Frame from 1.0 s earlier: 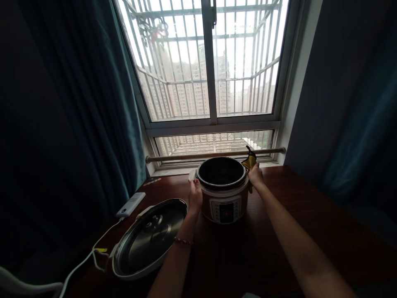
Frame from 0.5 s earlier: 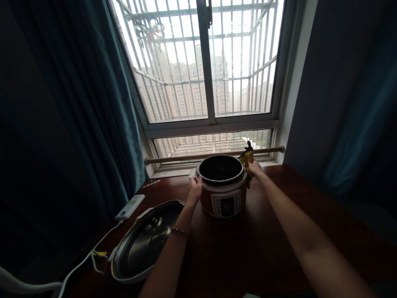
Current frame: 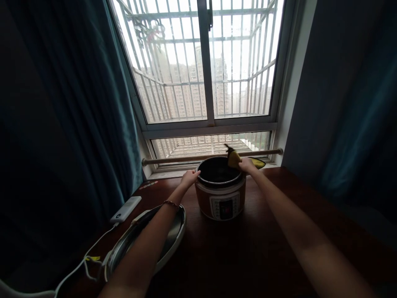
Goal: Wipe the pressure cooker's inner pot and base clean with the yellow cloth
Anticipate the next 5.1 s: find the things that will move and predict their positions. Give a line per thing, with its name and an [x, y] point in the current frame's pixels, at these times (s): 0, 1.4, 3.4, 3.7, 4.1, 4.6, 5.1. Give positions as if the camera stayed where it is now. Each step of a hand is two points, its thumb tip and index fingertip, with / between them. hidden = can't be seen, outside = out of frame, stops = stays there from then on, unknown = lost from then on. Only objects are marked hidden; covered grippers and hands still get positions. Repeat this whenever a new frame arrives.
black inner pot: [220, 171] [234, 196] [229, 264] [230, 259] [235, 262] [234, 263] [230, 259]
yellow cloth: [236, 159] [267, 177] hidden [252, 232] [265, 227] [265, 231] [258, 250]
left hand: [200, 171]/[197, 178] [189, 199]/[185, 207] [197, 265]/[194, 275] [198, 264]/[196, 273] [200, 269]/[197, 276] outside outside
right hand: [239, 160]/[240, 161] [271, 180]/[274, 174] unknown

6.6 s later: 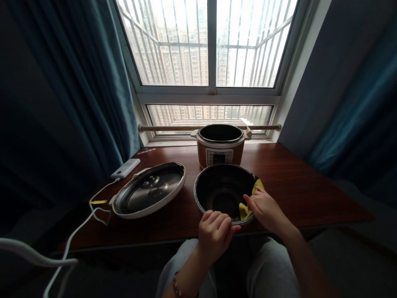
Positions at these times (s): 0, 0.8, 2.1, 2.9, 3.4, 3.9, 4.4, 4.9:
black inner pot: [225, 195] [224, 195] [227, 195] [229, 189] [230, 194] [233, 194] [231, 195] [234, 196]
yellow cloth: [251, 200] [251, 197] [242, 180] [249, 209] [232, 225] [231, 255] [210, 213] [205, 186]
left hand: [236, 226]/[233, 223] [235, 226]/[230, 227] [234, 225]/[231, 226] [229, 226]/[227, 209] [212, 221]/[216, 221] [221, 240]/[226, 217] [234, 229]/[237, 221] [200, 193]/[203, 188]
right hand: [245, 196]/[250, 213] [244, 203]/[249, 216] [244, 178]/[243, 180] [233, 199]/[233, 209] [241, 226]/[231, 224] [220, 226]/[218, 231] [248, 209]/[248, 223] [250, 207]/[248, 222]

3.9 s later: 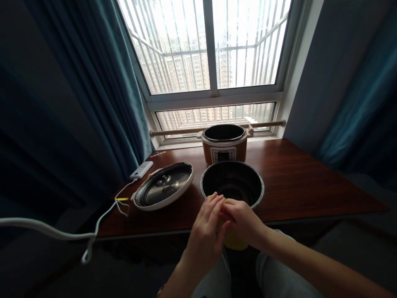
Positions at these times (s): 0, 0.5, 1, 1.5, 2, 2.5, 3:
yellow cloth: [232, 233] [215, 202] [210, 180] [217, 172] [217, 165] [215, 169] [205, 190]
left hand: [223, 221]/[226, 201] [236, 215]/[239, 209] [205, 186]/[208, 181] [208, 173]/[212, 169] [226, 174]/[227, 177] [213, 180]/[217, 181] [208, 196]/[208, 198]
right hand: [223, 211]/[221, 215] [248, 197]/[248, 210] stops

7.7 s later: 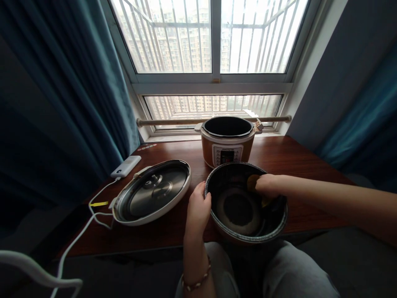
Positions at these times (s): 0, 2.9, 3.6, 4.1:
yellow cloth: hidden [248, 210] [242, 225] [247, 221]

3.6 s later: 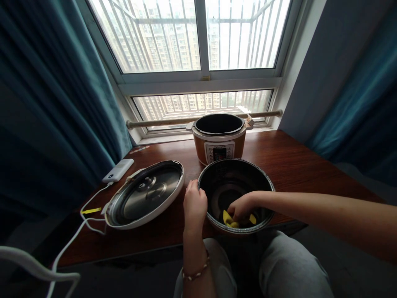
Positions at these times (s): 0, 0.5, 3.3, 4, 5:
yellow cloth: [236, 219] [238, 215] [213, 173] hidden [229, 211]
left hand: [200, 189]/[205, 182] [201, 189]/[205, 183] [214, 190]/[214, 190] unknown
right hand: [237, 225]/[233, 227] [234, 181]/[236, 191] [267, 182]/[260, 171] [268, 182]/[260, 171] [238, 190]/[237, 194]

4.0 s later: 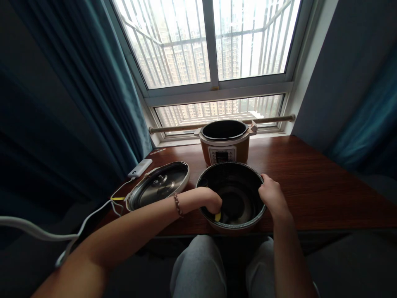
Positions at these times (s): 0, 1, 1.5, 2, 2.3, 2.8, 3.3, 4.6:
yellow cloth: hidden [224, 211] [231, 201] [236, 193] [219, 189] [246, 170] [238, 220] [220, 167]
right hand: [264, 187]/[258, 176] [234, 192]/[233, 196] [209, 223]/[211, 217] [237, 196]/[235, 197] [223, 187]/[222, 190] [240, 179]/[240, 179] [225, 218]/[231, 216] [232, 169]/[222, 167]

